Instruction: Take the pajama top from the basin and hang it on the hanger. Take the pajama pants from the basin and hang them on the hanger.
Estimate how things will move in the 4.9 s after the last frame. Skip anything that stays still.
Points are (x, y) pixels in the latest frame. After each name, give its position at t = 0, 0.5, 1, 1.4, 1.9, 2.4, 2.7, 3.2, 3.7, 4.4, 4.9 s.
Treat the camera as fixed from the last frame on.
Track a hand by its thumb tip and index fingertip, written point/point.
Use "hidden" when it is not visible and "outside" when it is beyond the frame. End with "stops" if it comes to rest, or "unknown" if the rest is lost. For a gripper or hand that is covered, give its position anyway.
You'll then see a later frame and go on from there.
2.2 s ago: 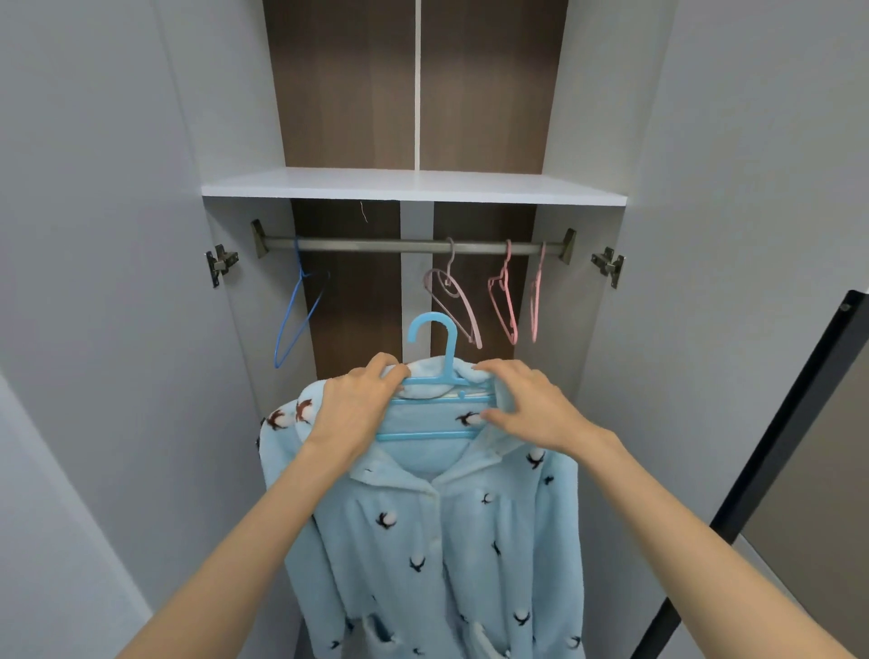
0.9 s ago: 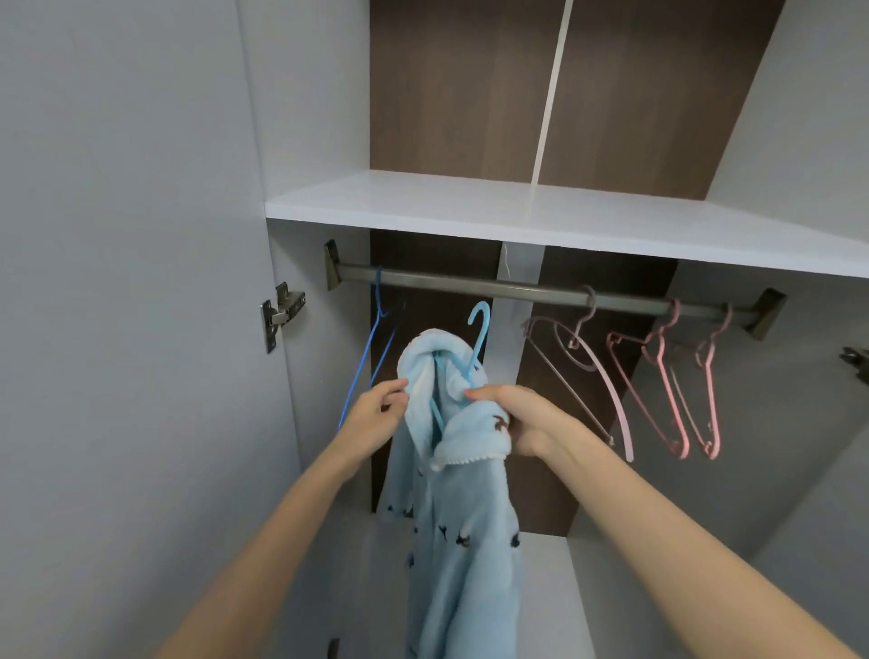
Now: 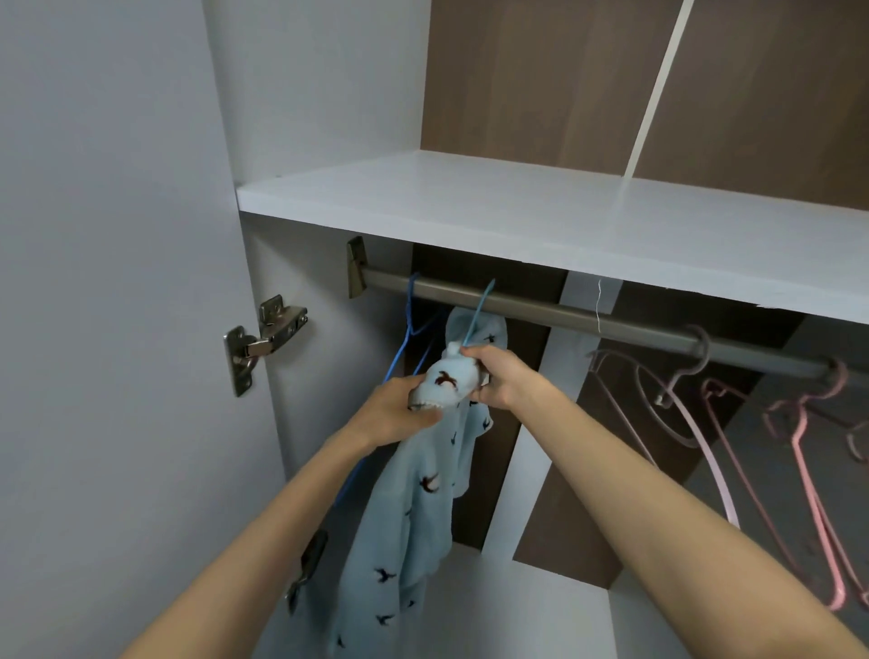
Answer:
light blue pajama top: (421, 482) (430, 495) (457, 453) stops
left hand: (440, 412)/(444, 391) (416, 416)/(406, 378) (355, 451)/(363, 400) outside unknown
right hand: (457, 354)/(453, 354) (488, 378)/(478, 363) (478, 463)/(460, 436) outside unknown

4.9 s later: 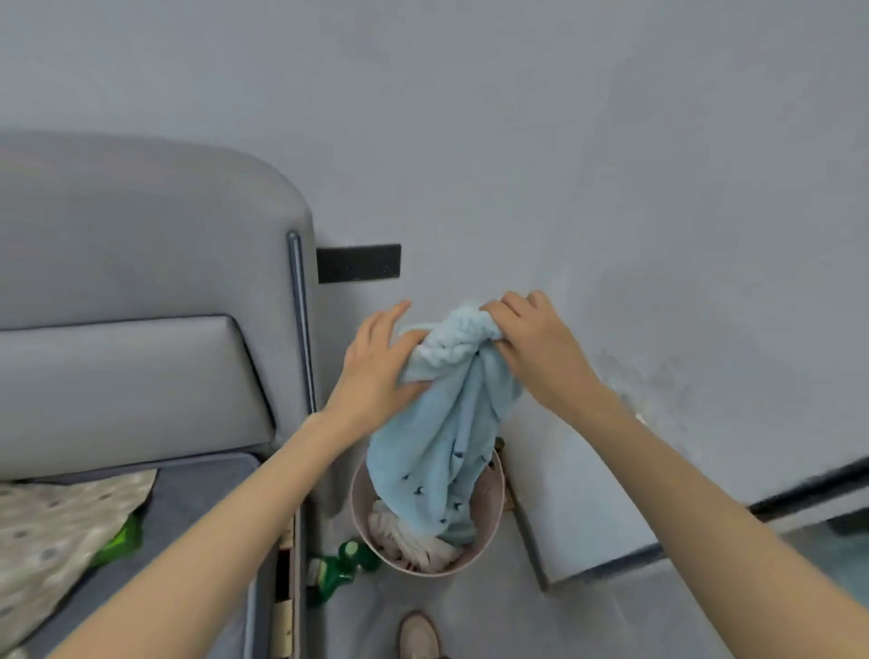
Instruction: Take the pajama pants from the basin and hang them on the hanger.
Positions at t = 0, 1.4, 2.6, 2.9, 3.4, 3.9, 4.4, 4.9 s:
light blue pajama pants: (437, 421) outside outside outside outside outside outside outside

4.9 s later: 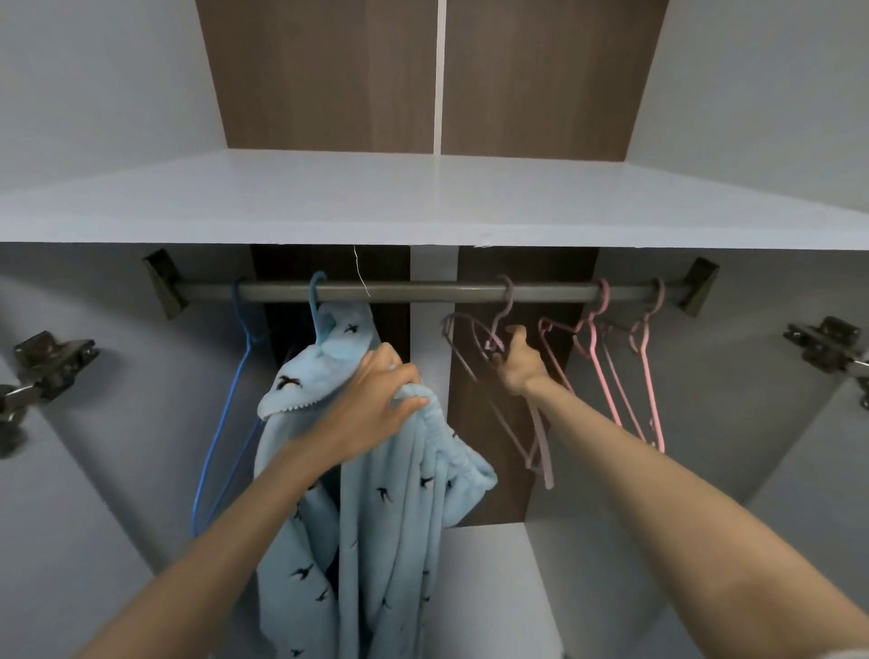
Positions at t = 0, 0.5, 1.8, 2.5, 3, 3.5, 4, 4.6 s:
light blue pajama pants: (401, 516) (418, 540) outside hidden hidden hidden hidden hidden
pale pink plastic hanger: (500, 367) (526, 371) outside hidden hidden hidden hidden outside
left hand: (426, 396)/(416, 397) (436, 415)/(422, 419) outside unknown
right hand: (500, 360)/(511, 331) (542, 356)/(526, 335) unknown

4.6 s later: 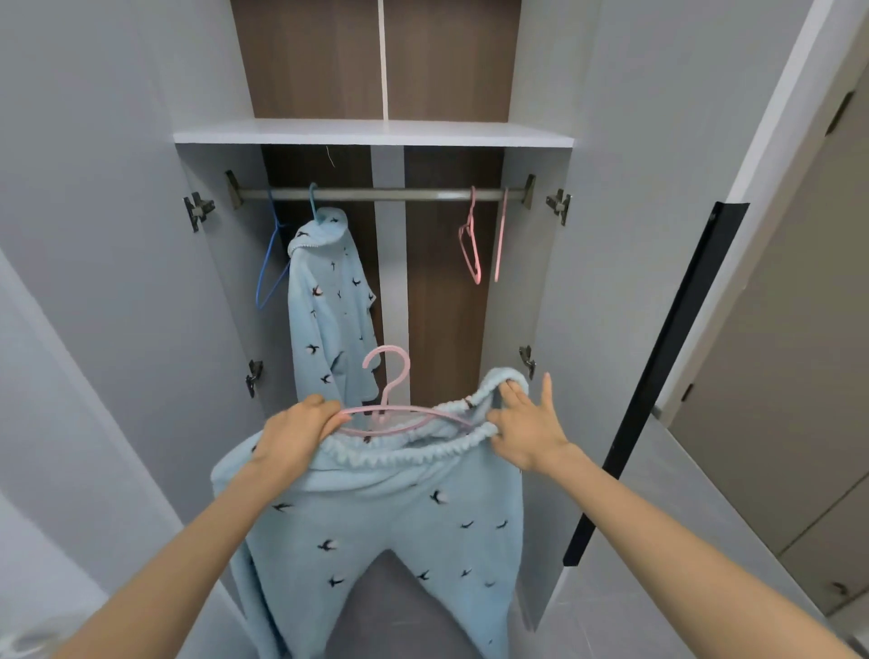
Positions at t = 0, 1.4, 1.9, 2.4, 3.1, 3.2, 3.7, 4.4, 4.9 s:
light blue pajama pants: (387, 516) (446, 495) (448, 477) (454, 442) (424, 482) (421, 483) (419, 479) (463, 451) (477, 463)
pale pink plastic hanger: (383, 425) (450, 370) (442, 400) (446, 332) (413, 360) (413, 360) (429, 362) (466, 322) (462, 343)
left hand: (346, 410)/(333, 422) (338, 354)/(356, 350) (350, 318)/(369, 311) (414, 325)/(399, 282) (391, 337)/(396, 352) (390, 337)/(395, 352) (411, 341)/(408, 356) (360, 292)/(350, 324) (353, 308)/(354, 327)
right hand: (488, 427)/(486, 423) (471, 345)/(479, 374) (459, 372)/(478, 391) (477, 307)/(480, 330) (479, 364)/(478, 361) (496, 364)/(487, 357) (464, 352)/(469, 353) (494, 306)/(493, 322) (485, 328)/(490, 354)

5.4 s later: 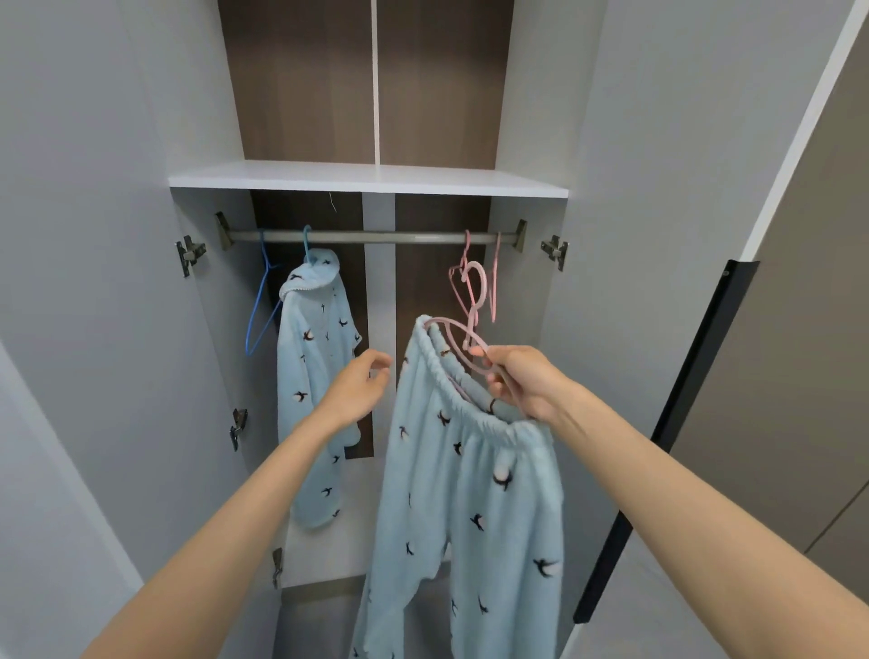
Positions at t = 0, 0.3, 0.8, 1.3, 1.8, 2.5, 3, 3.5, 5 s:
light blue pajama pants: (468, 503) (422, 482) (388, 440) (398, 422) (414, 381) (368, 348) (355, 354) stops
pale pink plastic hanger: (467, 356) (435, 334) (406, 311) (413, 294) (409, 274) (360, 262) (354, 273) stops
left hand: (385, 367)/(392, 358) (410, 351)/(406, 368) (389, 372)/(367, 374) (392, 347)/(376, 354) (401, 317)/(389, 319) (357, 292)/(355, 288) (352, 307)/(349, 303) (352, 328)/(343, 319) (348, 362)/(345, 366)
right hand: (487, 360)/(468, 354) (421, 335)/(418, 335) (389, 315)/(388, 311) (400, 297)/(396, 295) (397, 281)/(393, 281) (353, 262)/(351, 262) (351, 275)/(347, 275) (378, 305)/(369, 300) (388, 370)/(389, 368)

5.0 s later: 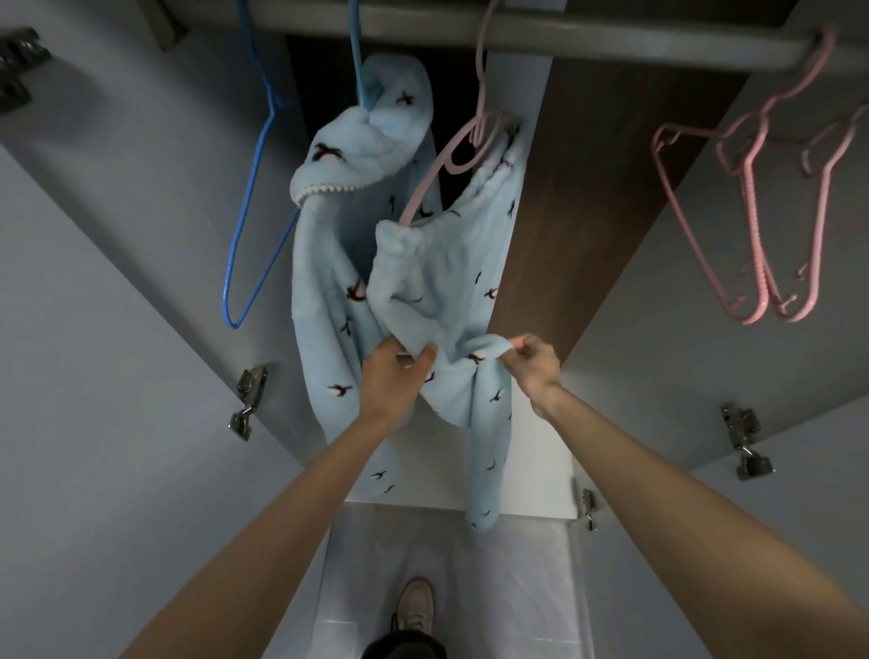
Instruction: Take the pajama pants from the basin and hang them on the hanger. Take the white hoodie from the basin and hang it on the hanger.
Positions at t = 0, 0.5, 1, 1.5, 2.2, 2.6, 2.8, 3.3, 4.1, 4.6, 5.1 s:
dark blue wire hanger: (261, 190) (261, 190) (261, 190) (261, 190) (261, 190) (247, 192) (222, 173) (215, 150) (414, 510) outside hidden
left hand: (431, 344)/(425, 348) (457, 363)/(458, 362) (444, 381)/(448, 377) (434, 401)/(431, 379) outside (1, 295)/(17, 253) (61, 269)/(69, 234) (25, 257)/(41, 213) (252, 571)/(191, 479) outside unknown
right hand: (502, 348)/(505, 349) (492, 386)/(490, 372) (458, 419)/(453, 401) (476, 421)/(466, 409) (243, 310)/(233, 283) (218, 199)/(269, 163) (194, 174)/(231, 153) (183, 146)/(198, 129) (457, 455)/(461, 498) outside unknown

